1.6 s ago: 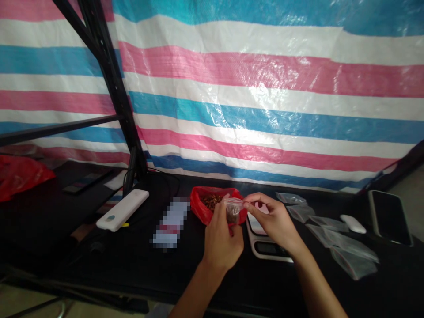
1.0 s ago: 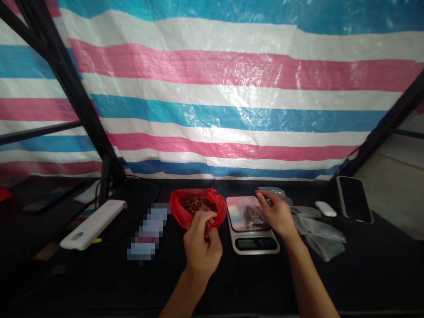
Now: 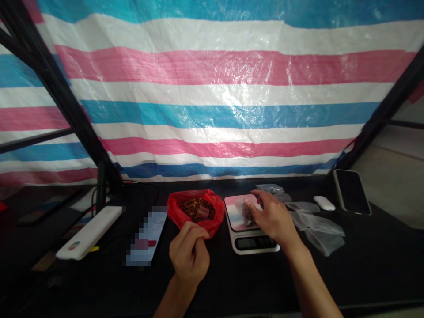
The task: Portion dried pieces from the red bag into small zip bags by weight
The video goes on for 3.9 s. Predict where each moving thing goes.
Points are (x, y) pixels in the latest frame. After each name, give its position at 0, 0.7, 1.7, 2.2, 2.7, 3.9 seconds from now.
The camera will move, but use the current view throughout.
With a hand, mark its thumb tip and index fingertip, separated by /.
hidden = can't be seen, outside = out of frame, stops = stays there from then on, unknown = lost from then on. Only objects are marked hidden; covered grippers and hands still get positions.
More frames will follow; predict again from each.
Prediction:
small clear zip bag of dried pieces: (248, 212) (200, 215) (175, 220) (182, 218) hidden (207, 222)
small clear plastic scoop: (203, 211) hidden (194, 211) (191, 207) (184, 214) hidden
left hand: (198, 230)/(210, 239) (201, 213)/(202, 202) (184, 219)/(180, 210) (189, 215)/(187, 209) unknown
right hand: (248, 200)/(251, 193) (206, 221)/(202, 207) (197, 211)/(190, 207) (196, 210)/(187, 205) (190, 216)/(171, 209) (209, 226)/(203, 214)

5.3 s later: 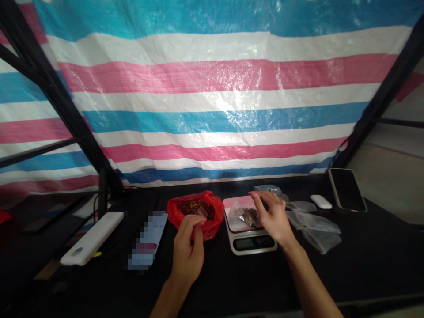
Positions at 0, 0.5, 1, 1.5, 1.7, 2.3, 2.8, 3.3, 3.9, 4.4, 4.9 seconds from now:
small clear zip bag of dried pieces: (245, 215) (241, 213) (207, 207) (211, 208) (212, 209) (214, 211) (213, 212) (216, 207) (234, 214) (248, 213) (248, 213)
left hand: (198, 223)/(207, 225) (195, 222)/(202, 223) (175, 219)/(178, 215) (160, 222)/(163, 218) (159, 223)/(162, 221) (173, 222)/(176, 219) (182, 219)/(187, 216) (200, 216)/(206, 217) (211, 219)/(211, 199) (195, 219)/(203, 209) (186, 220)/(194, 213)
right hand: (253, 196)/(247, 197) (244, 210)/(242, 204) (216, 209)/(208, 201) (217, 210)/(206, 205) (219, 210)/(208, 204) (218, 214)/(208, 206) (218, 215)/(207, 207) (219, 208)/(216, 199) (237, 206)/(237, 200) (258, 198)/(258, 191) (267, 196)/(265, 193)

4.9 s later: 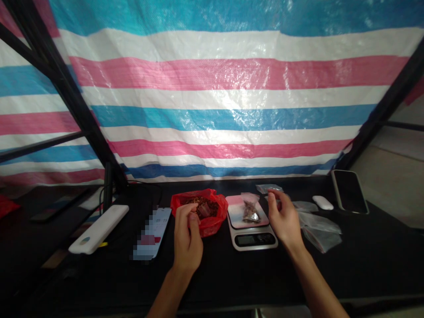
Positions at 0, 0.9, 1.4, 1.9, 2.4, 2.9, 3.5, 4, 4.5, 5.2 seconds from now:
small clear zip bag of dried pieces: (250, 210) (249, 209) (241, 202) (207, 214) (208, 220) (204, 215) (241, 214) stops
left hand: (191, 213)/(198, 207) (189, 213)/(192, 206) (190, 213)/(195, 210) (208, 212)/(208, 208) (211, 221)/(213, 212) (211, 217)/(206, 208) (213, 224)/(214, 211) (214, 225)/(218, 216) (221, 229)/(225, 220) (224, 227)/(224, 216)
right hand: (270, 194)/(267, 191) (254, 198)/(255, 192) (247, 196)/(248, 187) (212, 211)/(208, 202) (211, 210)/(205, 207) (211, 208)/(210, 204) (250, 198)/(249, 195) (261, 196)/(257, 195) (257, 199)/(252, 197) (248, 201)/(249, 204)

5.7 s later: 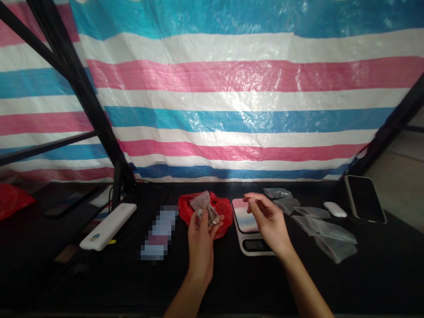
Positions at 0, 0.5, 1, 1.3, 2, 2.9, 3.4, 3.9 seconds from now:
small clear zip bag of dried pieces: (205, 208) (212, 215) (212, 215) (211, 214) (217, 216) (247, 211) (251, 213) (251, 213)
left hand: (209, 208)/(210, 208) (207, 217)/(211, 211) (207, 217)/(211, 211) (208, 215)/(210, 208) (214, 215)/(213, 206) (227, 223)/(222, 208) (216, 221)/(220, 213) (204, 218)/(207, 212)
right hand: (249, 200)/(244, 197) (245, 202)/(239, 202) (249, 203)/(244, 203) (251, 204)/(247, 204) (235, 209)/(229, 203) (256, 199)/(256, 197) (287, 199)/(281, 197) (274, 197)/(269, 197)

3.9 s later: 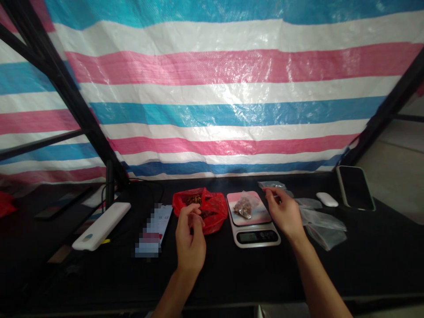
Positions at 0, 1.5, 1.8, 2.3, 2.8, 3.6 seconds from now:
small clear zip bag of dried pieces: (244, 207) (225, 221) (219, 222) (214, 227) (210, 229) (200, 235)
left hand: (196, 213)/(199, 207) (225, 216)/(229, 210) (215, 211)/(221, 212) (209, 215)/(216, 216) (204, 216)/(212, 218) (193, 224)/(197, 229)
right hand: (267, 190)/(262, 190) (230, 207)/(229, 206) (225, 205)/(226, 196) (221, 211)/(218, 203) (210, 213)/(211, 201) (197, 224)/(195, 208)

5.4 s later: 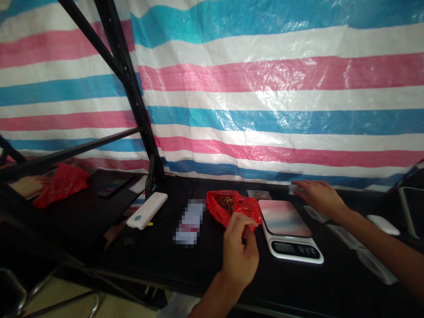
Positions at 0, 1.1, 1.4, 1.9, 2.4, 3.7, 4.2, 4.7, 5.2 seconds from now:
small clear zip bag: hidden (221, 211) (223, 206) (225, 207) (223, 206) (233, 215) (229, 215) (226, 217) (222, 213)
small clear plastic scoop: hidden (238, 204) (237, 204) (237, 207) (240, 213) (236, 210) (235, 207) (244, 214) (239, 211)
left hand: (247, 224)/(259, 229) (226, 209)/(219, 201) (225, 209)/(223, 200) (227, 213)/(222, 193) (226, 213)/(226, 194) (236, 214)/(236, 204) (231, 213)/(230, 207) (226, 220)/(224, 214) (225, 222)/(223, 214)

